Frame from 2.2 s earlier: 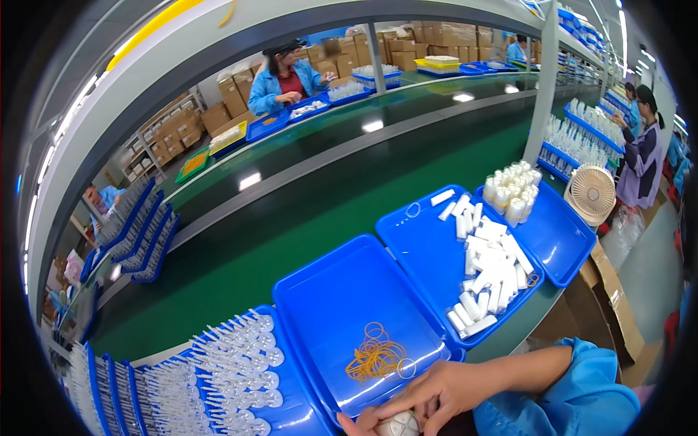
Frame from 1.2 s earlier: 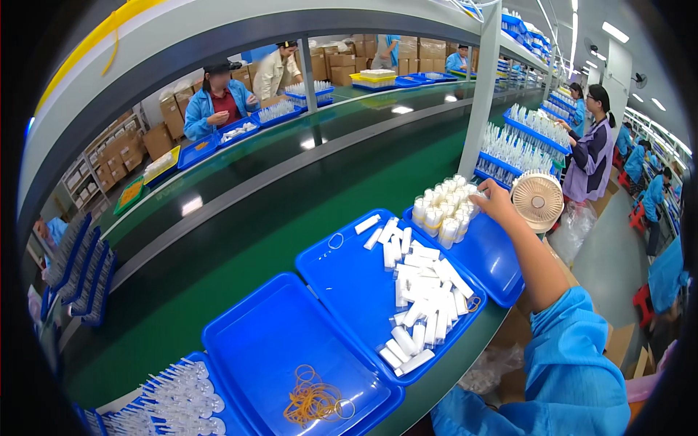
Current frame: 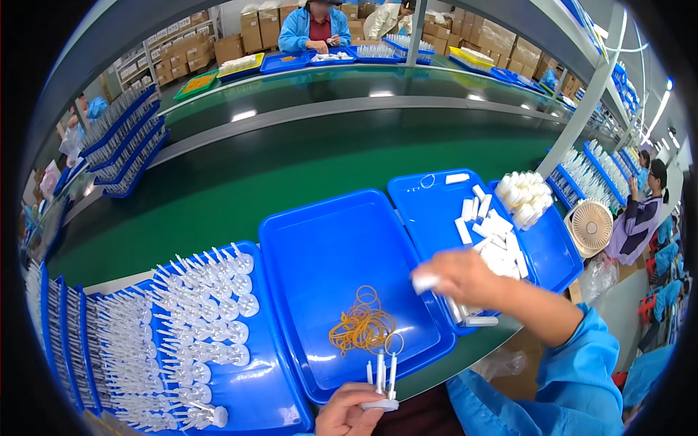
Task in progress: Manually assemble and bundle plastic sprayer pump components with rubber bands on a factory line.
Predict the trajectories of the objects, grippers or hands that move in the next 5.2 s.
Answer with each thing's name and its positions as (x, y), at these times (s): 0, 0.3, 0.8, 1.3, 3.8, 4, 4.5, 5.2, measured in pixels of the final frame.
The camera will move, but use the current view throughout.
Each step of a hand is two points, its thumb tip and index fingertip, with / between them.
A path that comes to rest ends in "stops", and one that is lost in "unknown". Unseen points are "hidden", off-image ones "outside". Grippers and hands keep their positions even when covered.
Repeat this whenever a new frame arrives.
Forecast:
white pronged base assembly: (381, 401) (402, 398) (404, 391) hidden (408, 420) (403, 420) (399, 401) (408, 401)
white plastic sleeve: (425, 282) (427, 334) (429, 339) hidden hidden hidden hidden hidden
white plastic sleeve: hidden hidden hidden hidden (429, 374) (421, 397) (407, 369) (423, 377)
white plastic sleeve: hidden (449, 266) (449, 266) (449, 266) (449, 266) (449, 266) (450, 257) (408, 338)
left hand: (379, 408)/(375, 396) (403, 403)/(404, 398) (408, 397)/(410, 395) (410, 413)/(402, 403) (404, 430)/(410, 426) (409, 423)/(401, 409) (399, 407)/(391, 399) (408, 410)/(408, 399)
right hand: (428, 290)/(418, 276) (429, 312)/(422, 316) (428, 337)/(430, 330) (420, 403)/(418, 390) (423, 388)/(422, 377) (416, 409)/(415, 398) (457, 258)/(439, 235) (410, 332)/(398, 324)

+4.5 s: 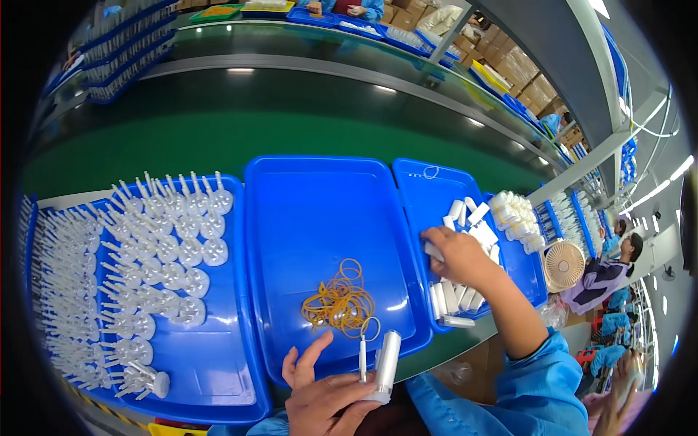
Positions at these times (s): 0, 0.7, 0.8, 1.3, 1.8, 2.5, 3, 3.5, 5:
white pronged base assembly: (376, 393) (387, 395) (380, 392) (391, 404) (384, 393) (360, 379) (365, 389) (371, 390) (313, 395)
white plastic sleeve: (388, 360) (406, 370) (397, 366) hidden hidden hidden hidden hidden hidden
white plastic sleeve: (434, 252) (401, 325) (396, 329) (411, 354) (392, 369) hidden hidden hidden hidden
white plastic sleeve: hidden hidden hidden hidden hidden (406, 248) (372, 321) (378, 339) hidden
left hand: (375, 401)/(369, 391) (385, 404)/(390, 393) (378, 400)/(387, 390) (387, 411)/(385, 404) (378, 401)/(371, 395) (370, 399)/(366, 393) (376, 408)/(373, 398) (377, 409)/(375, 399) (350, 403)/(339, 389)
right hand: (439, 254)/(428, 227) (403, 319)/(390, 309) (402, 323)/(400, 309) (414, 351)/(407, 344) (412, 335)/(395, 301) (412, 244)/(405, 234) (364, 291)/(341, 292) (379, 325)/(376, 318) (349, 253)/(349, 246)

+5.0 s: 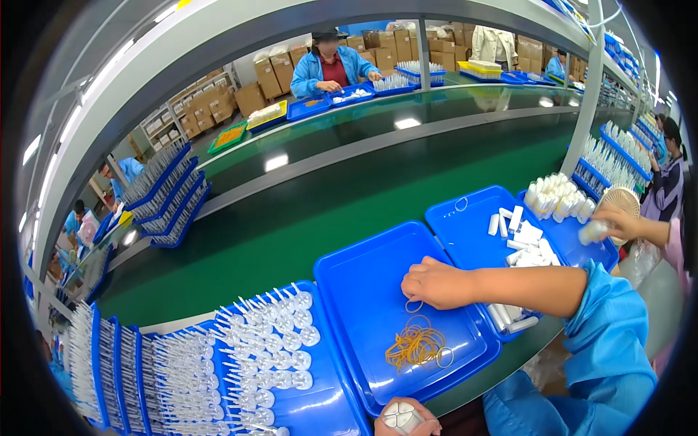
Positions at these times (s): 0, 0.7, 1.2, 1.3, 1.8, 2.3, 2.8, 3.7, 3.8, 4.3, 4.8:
white pronged base assembly: (401, 417) outside (393, 414) (394, 422) (466, 349) (511, 281) (535, 230) hidden hidden hidden hidden
white pronged base assembly: hidden hidden hidden hidden hidden hidden hidden (386, 395) (397, 404) (440, 406) (442, 397)
orange rubber band: (414, 304) (430, 359) (444, 420) (428, 391) hidden hidden hidden hidden hidden hidden hidden
white plastic sleeve: hidden hidden hidden hidden hidden hidden hidden (505, 213) (499, 213) (469, 325) (465, 342)
left hand: (432, 418)/(423, 409) outside/(425, 420) (431, 415)/(352, 372) (428, 411)/(331, 386) (454, 424)/(427, 383) (325, 407)/(314, 384) (298, 395)/(283, 376) (385, 417)/(368, 409) (397, 412)/(382, 406) (435, 411)/(438, 402) (440, 402)/(441, 394)
right hand: (415, 303)/(413, 298) (481, 346)/(474, 368) (496, 406)/(460, 412) (466, 376)/(426, 370) (426, 425)/(419, 412) (483, 265)/(485, 255) (540, 227)/(542, 217) (508, 219)/(507, 211) (500, 218)/(500, 212) (466, 325)/(456, 320) (464, 348)/(461, 336)

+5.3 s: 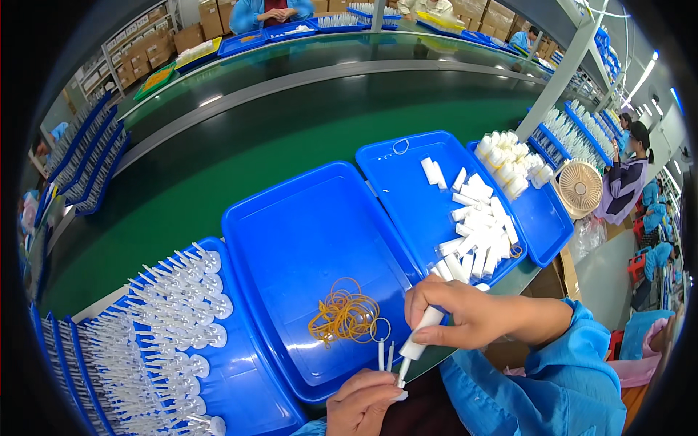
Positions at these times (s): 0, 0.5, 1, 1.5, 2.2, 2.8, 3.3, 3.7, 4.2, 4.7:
white pronged base assembly: (393, 387) (390, 393) (363, 387) (356, 382) (359, 381) (378, 387) (382, 387) (390, 390) (388, 388) (378, 392)
white plastic sleeve: (421, 334) (408, 371) (381, 363) (366, 356) (367, 352) (389, 361) (398, 367) (407, 370) hidden hidden
white plastic sleeve: hidden hidden hidden hidden (425, 182) (408, 253) (383, 318) (404, 325) (397, 363) (388, 364)
white plastic sleeve: hidden hidden hidden hidden hidden (429, 184) (429, 184) (429, 184) (429, 184) (415, 208)
left hand: (399, 393)/(397, 388) (393, 395)/(383, 381) (365, 393)/(345, 379) (357, 386)/(342, 372) (367, 388)/(350, 371) (382, 395)/(381, 387) (377, 393)/(380, 388) (384, 394)/(388, 391) (386, 393)/(375, 385) (381, 401)/(376, 390)
right hand: (417, 343)/(417, 327) (410, 382)/(404, 365) (423, 177)/(424, 160) (429, 174)/(434, 151) (432, 193)/(421, 165) (396, 242)/(394, 226) (373, 300)/(363, 303) (394, 305)/(392, 313) (401, 343)/(384, 329) (418, 223)/(407, 209)

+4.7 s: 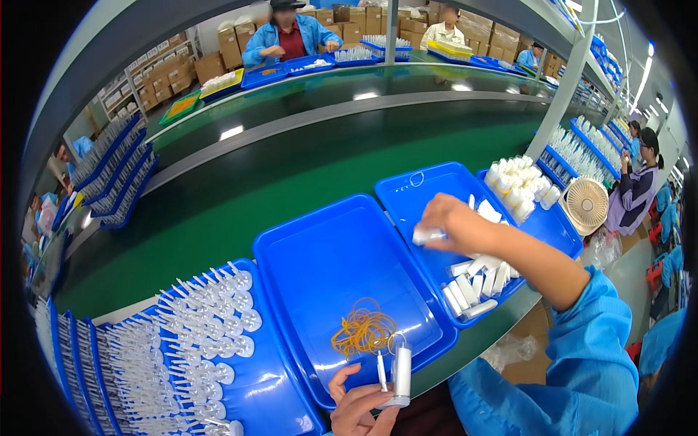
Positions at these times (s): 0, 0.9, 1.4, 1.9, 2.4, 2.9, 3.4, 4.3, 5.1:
white pronged base assembly: (393, 397) (408, 397) (421, 408) (401, 396) (392, 394) (402, 395) (403, 395) (409, 406) (371, 402)
white plastic sleeve: (402, 372) (424, 377) hidden hidden hidden hidden hidden hidden hidden
white plastic sleeve: (428, 234) (415, 350) (447, 367) (408, 366) (400, 365) hidden hidden hidden hidden
white plastic sleeve: hidden hidden hidden hidden (436, 203) (392, 329) (401, 343) (412, 383) hidden
left hand: (395, 406)/(390, 395) (408, 402)/(406, 400) (413, 413)/(415, 410) (405, 400)/(393, 395) (396, 402)/(390, 392) (402, 403)/(401, 398) (407, 407)/(406, 401) (413, 410)/(373, 398) (400, 409)/(390, 396)
right hand: (432, 248)/(421, 235) (431, 352)/(412, 347) (444, 386)/(438, 376) (436, 273)/(419, 253) (433, 211)/(429, 193) (384, 322)/(358, 309) (398, 336)/(395, 328) (408, 380)/(406, 378) (361, 300)/(359, 293)

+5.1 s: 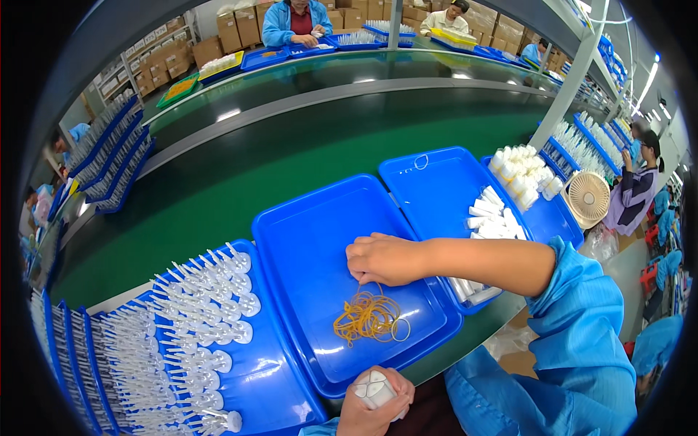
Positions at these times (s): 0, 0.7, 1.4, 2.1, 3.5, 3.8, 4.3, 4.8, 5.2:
white pronged base assembly: (375, 390) (370, 419) (519, 279) (561, 202) hidden hidden hidden hidden hidden
white pronged base assembly: hidden hidden hidden hidden (403, 389) (417, 385) (419, 377) (428, 381) (430, 384)
orange rubber band: (369, 290) (408, 368) (428, 388) hidden hidden hidden hidden hidden hidden
white plastic sleeve: hidden hidden hidden hidden (441, 276) (430, 305) (441, 306) (456, 320) (453, 350)
left hand: (406, 398)/(395, 384) outside/(403, 421) (418, 397)/(337, 375) (295, 381)/(284, 348) (397, 399)/(382, 382) (407, 392)/(407, 382) (410, 384)/(412, 373) (420, 387)/(423, 379) (421, 387)/(424, 377)
right hand: (364, 284)/(361, 277) (413, 354)/(401, 346) (452, 379)/(412, 372) (557, 203)/(567, 191) (437, 273)/(423, 248) (430, 293)/(408, 277) (443, 288)/(427, 286) (454, 307)/(446, 305) (456, 340)/(447, 337)

